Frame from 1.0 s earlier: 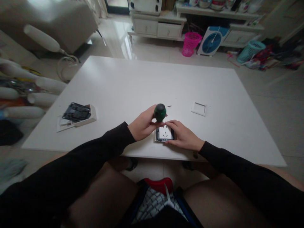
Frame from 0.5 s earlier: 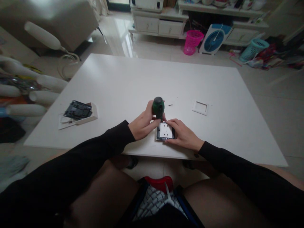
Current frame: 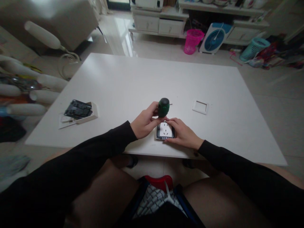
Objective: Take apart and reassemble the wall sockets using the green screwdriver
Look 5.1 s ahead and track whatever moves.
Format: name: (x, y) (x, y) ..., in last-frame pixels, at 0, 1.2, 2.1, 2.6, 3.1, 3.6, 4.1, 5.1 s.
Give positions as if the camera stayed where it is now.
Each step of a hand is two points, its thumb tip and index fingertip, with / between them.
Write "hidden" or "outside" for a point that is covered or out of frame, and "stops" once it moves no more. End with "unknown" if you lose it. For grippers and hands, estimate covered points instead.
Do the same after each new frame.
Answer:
left hand: (166, 119)/(165, 111) (167, 121)/(166, 114) (169, 121)/(165, 117) (168, 121)/(167, 118) (166, 119)/(165, 111) (165, 118)/(169, 112) (167, 120)/(169, 113) (168, 124)/(166, 117)

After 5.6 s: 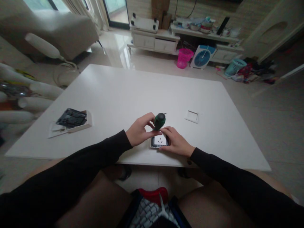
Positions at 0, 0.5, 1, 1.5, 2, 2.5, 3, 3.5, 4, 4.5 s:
green screwdriver: (159, 122) (156, 121) (158, 121) (153, 119) (155, 120) (156, 123) (155, 121) (157, 122) stops
left hand: (162, 132)/(158, 127) (161, 132)/(159, 126) (161, 134)/(160, 125) (156, 130)/(161, 124) (156, 131)/(162, 124) (163, 134)/(158, 129) (160, 132)/(161, 126) (160, 131)/(163, 122) (163, 133)/(161, 127) (160, 133)/(163, 124)

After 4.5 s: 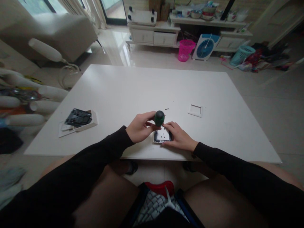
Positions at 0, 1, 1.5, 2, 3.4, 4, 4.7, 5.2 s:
green screwdriver: (159, 119) (151, 110) (140, 104) (140, 104) (148, 116) (147, 116) (147, 116) (148, 119)
small dark screw: (167, 109) (167, 109) (167, 109) hidden (183, 126) (182, 127) stops
left hand: (162, 128)/(164, 119) (159, 120)/(155, 108) (147, 106)/(140, 102) (149, 106)/(141, 104) (154, 117)/(145, 112) (154, 118)/(145, 113) (154, 118)/(145, 113) (155, 120)/(147, 115)
right hand: (161, 145)/(160, 126) (162, 145)/(161, 126) (172, 122)/(170, 119) (165, 108)/(166, 107) (183, 127)/(186, 127) (180, 131)/(183, 130) stops

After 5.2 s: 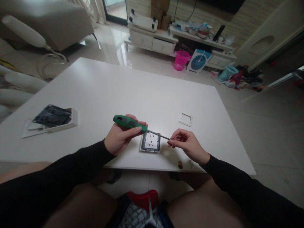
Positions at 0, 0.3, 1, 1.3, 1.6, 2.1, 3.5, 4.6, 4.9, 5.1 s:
green screwdriver: (136, 126) (136, 126) (133, 124) (128, 120) (117, 108) (134, 69) (147, 77) (149, 80) stops
wall socket with mounting box: (151, 142) (151, 142) (151, 142) (151, 142) (151, 127) (149, 106) (150, 103) stops
small dark screw: (170, 141) (169, 140) (166, 139) (162, 135) (159, 122) (159, 90) hidden hidden hidden hidden
left hand: (144, 129)/(136, 122) (145, 129)/(136, 121) (142, 127)/(132, 118) (139, 124)/(127, 114) (130, 110)/(116, 100) (145, 70)/(132, 63) (154, 85)/(152, 70) (155, 88)/(154, 74) stops
right hand: (167, 143)/(172, 141) (168, 143)/(171, 140) (162, 153)/(163, 136) (155, 155)/(156, 133) (155, 137)/(157, 120) (151, 114)/(156, 101) (151, 113)/(157, 97) stops

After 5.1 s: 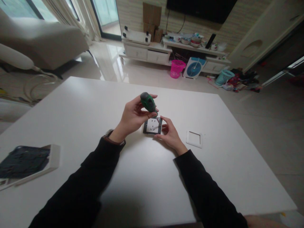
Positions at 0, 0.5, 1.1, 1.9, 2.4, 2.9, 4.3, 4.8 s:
green screwdriver: (150, 105) (151, 106) (155, 107) (163, 115) (165, 113) (160, 112) (159, 109) (171, 117)
left hand: (159, 115)/(156, 97) (160, 117)/(158, 99) (163, 119)/(162, 100) (164, 123)/(172, 108) (163, 123)/(172, 106) (165, 119)/(164, 112) (162, 120)/(167, 111) (164, 123)/(172, 114)

